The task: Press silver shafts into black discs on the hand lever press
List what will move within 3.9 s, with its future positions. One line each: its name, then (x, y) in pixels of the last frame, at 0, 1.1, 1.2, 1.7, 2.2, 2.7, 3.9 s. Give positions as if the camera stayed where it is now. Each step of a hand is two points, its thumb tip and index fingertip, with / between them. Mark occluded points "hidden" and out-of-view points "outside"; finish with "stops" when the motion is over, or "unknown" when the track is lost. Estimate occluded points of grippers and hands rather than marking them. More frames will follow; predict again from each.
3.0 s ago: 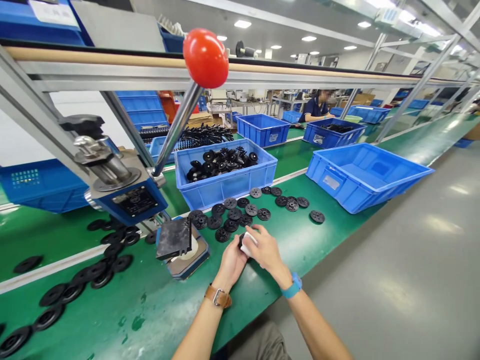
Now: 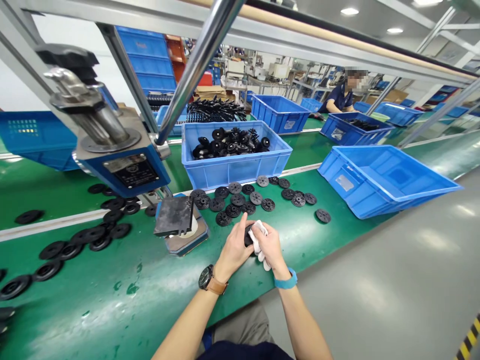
white wiping cloth: (258, 243) (292, 210) (292, 213) (293, 212) (272, 234) (268, 231) (282, 207)
black plastic disc: (249, 235) (245, 225) (245, 223) (245, 222) (247, 226) stops
black plastic disc: (299, 199) (299, 199) (301, 200) (296, 203) (256, 229) (249, 225) (235, 213)
left hand: (256, 244)/(248, 215) (241, 222)/(239, 210) (241, 222)/(240, 210) (242, 223)/(242, 215) (248, 222)/(255, 222) (247, 221)/(249, 219) (235, 214)/(230, 206)
right hand: (253, 225)/(252, 227) (294, 199)/(299, 195) (293, 202)/(298, 199) (287, 204)/(298, 204) (263, 234)/(256, 235) (269, 223)/(269, 215) (283, 196)/(281, 198)

